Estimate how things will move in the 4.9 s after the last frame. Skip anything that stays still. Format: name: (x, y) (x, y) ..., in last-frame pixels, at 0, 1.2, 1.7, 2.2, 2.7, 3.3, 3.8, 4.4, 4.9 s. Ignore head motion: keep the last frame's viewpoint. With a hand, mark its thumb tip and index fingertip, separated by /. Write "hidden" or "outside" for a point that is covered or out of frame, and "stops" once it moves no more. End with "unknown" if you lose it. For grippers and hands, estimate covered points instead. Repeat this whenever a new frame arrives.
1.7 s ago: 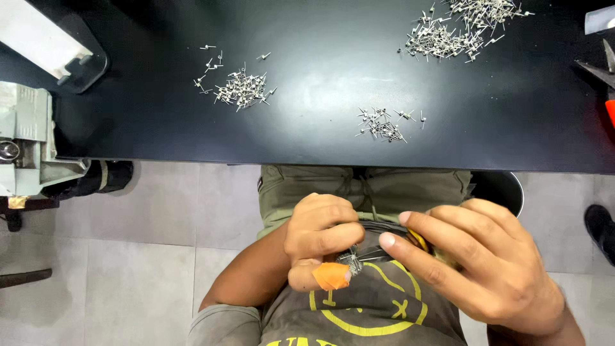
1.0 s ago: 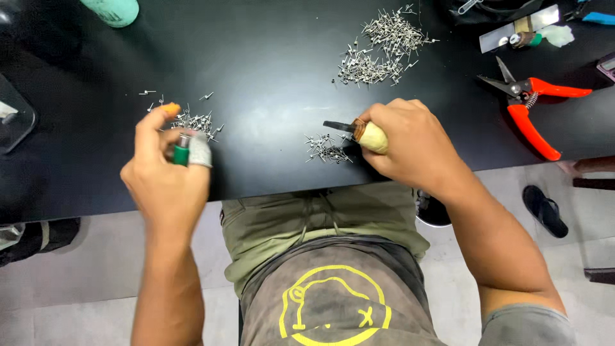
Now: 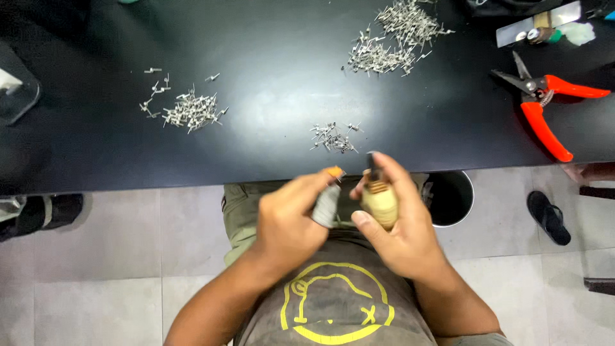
knife with pale yellow wrapped handle: (378, 190) (354, 213) (355, 212) (358, 214) (358, 212) (362, 212) (361, 213) (357, 218) (366, 214)
green-handled pin holder: hidden hidden (293, 202) (298, 202) (303, 201) hidden hidden (315, 221) (298, 220)
small metal pin piece: (341, 174) (329, 172) (327, 181) (333, 181) (335, 181) (332, 180) (330, 180) (327, 190) (327, 223)
left hand: (332, 187)/(339, 176) (304, 182)/(324, 170) (319, 193)/(325, 179) (326, 193)/(333, 179) (329, 196)/(334, 180) (319, 191)/(331, 188) (315, 193)/(327, 191) (324, 193)/(328, 188) (309, 220)/(317, 208)
right hand: (358, 213)/(373, 160) (346, 227)/(344, 192) (342, 222)/(342, 190) (347, 227)/(347, 192) (348, 227)/(347, 189) (352, 229)/(350, 192) (352, 229)/(348, 191) (351, 231)/(344, 196) (368, 216)/(355, 194)

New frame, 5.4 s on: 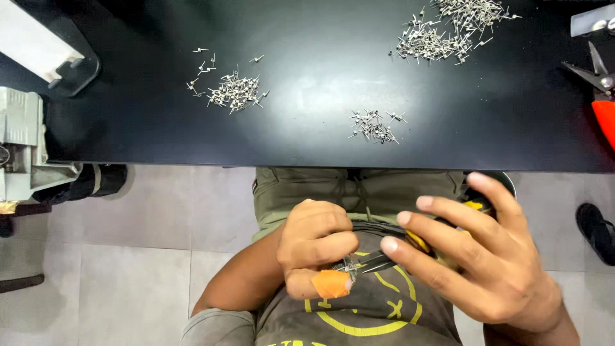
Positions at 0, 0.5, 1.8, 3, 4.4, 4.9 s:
knife with pale yellow wrapped handle: (417, 246) (417, 233) (422, 92) (402, 203) (393, 206) (392, 209)
green-handled pin holder: (341, 264) (336, 257) (287, 163) (338, 187) (331, 187) (333, 181)
left hand: (337, 280)/(337, 278) (337, 266)/(331, 263) (315, 150)/(308, 125) (368, 181)/(373, 165) (363, 183)/(375, 170) (348, 182)/(369, 171)
right hand: (413, 249)/(390, 244) (415, 244)/(397, 226) (405, 111)/(409, 95) (388, 218)/(395, 176) (379, 215)/(384, 180) (381, 224)/(382, 186)

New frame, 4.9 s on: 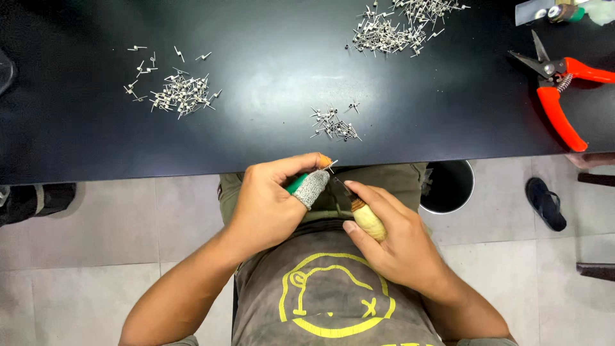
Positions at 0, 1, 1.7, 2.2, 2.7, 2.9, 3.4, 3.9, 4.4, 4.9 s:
knife with pale yellow wrapped handle: (359, 207) (449, 137) (390, 69) (439, 147) (409, 175) (376, 195) (361, 199) (360, 199) (362, 202) (363, 203)
green-handled pin holder: (297, 184) (285, 176) (192, 156) (241, 168) (287, 179) (304, 184) (303, 187) (301, 185) stops
small metal pin piece: hidden hidden hidden (379, 177) (348, 164) (336, 159) (336, 164) (337, 158) (334, 171) (331, 161)
left hand: (313, 183)/(333, 170) (297, 182)/(318, 163) (220, 141)/(218, 110) (355, 188)/(373, 182) (348, 192)/(363, 184) (332, 174)/(336, 161) (331, 181)/(337, 163) (319, 166)/(332, 156) (327, 181)/(338, 170) (323, 176)/(332, 160)
right hand: (350, 223)/(348, 184) (393, 154)/(445, 92) (359, 94)/(372, 71) (383, 168)/(408, 138) (365, 184)/(384, 159) (361, 212)/(367, 159) (350, 215)/(350, 175) (349, 215)/(349, 176) (348, 214)/(350, 178) (353, 219)/(352, 180)

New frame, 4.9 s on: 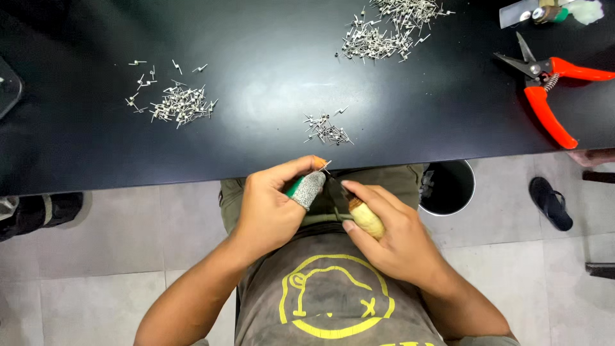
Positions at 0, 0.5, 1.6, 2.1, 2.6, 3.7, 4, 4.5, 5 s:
knife with pale yellow wrapped handle: (357, 206) (356, 204) (361, 210) (360, 207) (382, 250) (377, 97) (337, 108) (419, 97) (406, 168)
green-handled pin holder: (294, 187) (299, 194) (310, 214) (298, 205) (304, 273) (187, 144) (173, 121) hidden hidden
small metal pin piece: (326, 166) (331, 174) (329, 181) (324, 219) (317, 278) hidden hidden hidden hidden
left hand: (318, 181)/(326, 165) (321, 189)/(328, 173) (322, 181)/(330, 177) (316, 194)/(317, 183) (301, 280)/(300, 287) (203, 117)/(189, 106) (186, 104)/(176, 79) (337, 179)/(351, 168) (335, 184)/(352, 178)
right hand: (348, 221)/(346, 184) (345, 221)/(345, 182) (352, 223)/(348, 188) (365, 209)/(354, 185) (378, 254)/(359, 249) (368, 114)/(370, 90) (347, 119)/(340, 105) (365, 120)/(389, 88) (354, 184)/(373, 162)

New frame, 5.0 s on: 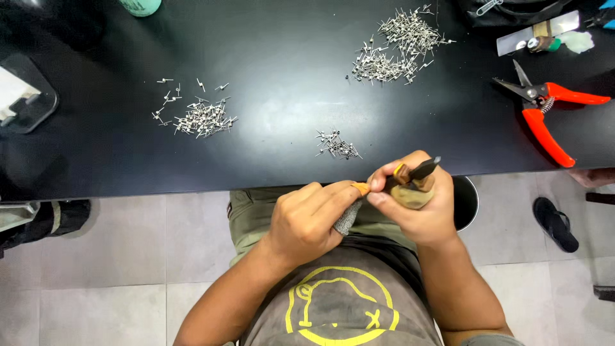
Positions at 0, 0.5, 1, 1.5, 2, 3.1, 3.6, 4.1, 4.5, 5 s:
knife with pale yellow wrapped handle: (413, 183) (404, 188) (369, 212) (365, 212) (363, 211) (362, 215) (367, 214) (367, 219) (363, 216) (402, 241)
green-handled pin holder: hidden hidden (307, 200) (313, 202) hidden (306, 205) (313, 213) (319, 222) (310, 209) (315, 229)
small metal pin piece: (370, 189) (353, 183) (337, 177) (339, 176) (337, 177) (336, 185) (335, 183) (334, 191) hidden hidden
left hand: (347, 195)/(363, 190) (338, 205)/(360, 191) (334, 196)/(336, 177) (323, 188)/(334, 177) (317, 186)/(334, 177) (328, 200)/(334, 183) (320, 193)/(334, 190) (329, 199)/(333, 191) (327, 192)/(329, 184) (327, 265)/(326, 264)
right hand: (363, 196)/(381, 176) (362, 197)/(380, 178) (356, 227)/(357, 190) (354, 225)/(354, 189) (353, 224)/(351, 188) (354, 231)/(352, 195) (355, 231)/(355, 194) (360, 230)/(354, 196) (362, 225)/(354, 195) (398, 250)/(384, 239)

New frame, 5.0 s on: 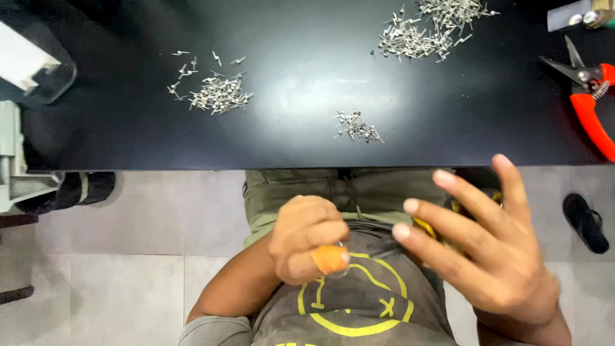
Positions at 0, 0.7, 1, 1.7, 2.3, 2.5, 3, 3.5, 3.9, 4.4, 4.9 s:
knife with pale yellow wrapped handle: (421, 234) (410, 246) (408, 246) (375, 138) (431, 90) (398, 94) (390, 120) (482, 142) (438, 180) (390, 203) (388, 202)
green-handled pin holder: (328, 215) (337, 258) (337, 257) (221, 127) (269, 143) (282, 154) (313, 174) (341, 189) (365, 202) (329, 184) (329, 182)
small metal pin piece: hidden hidden hidden hidden hidden hidden hidden hidden (384, 192) (362, 162) (364, 163)
left hand: (338, 254)/(337, 252) (337, 265)/(334, 268) (338, 262)/(336, 267) (231, 104)/(226, 99) (291, 132)/(283, 108) (307, 144)/(303, 121) (339, 168)/(340, 146) (376, 182)/(393, 177) (378, 197)/(396, 185) (358, 179)/(361, 162) (350, 179)/(360, 160)
right hand: (416, 243)/(400, 231) (409, 252)/(390, 239) (401, 255)/(383, 240) (375, 147)/(370, 125) (418, 115)/(424, 84) (401, 120)/(399, 91) (392, 139)/(394, 116) (422, 165)/(450, 127) (384, 190)/(406, 167) (372, 220)/(379, 178) (377, 214)/(379, 176)

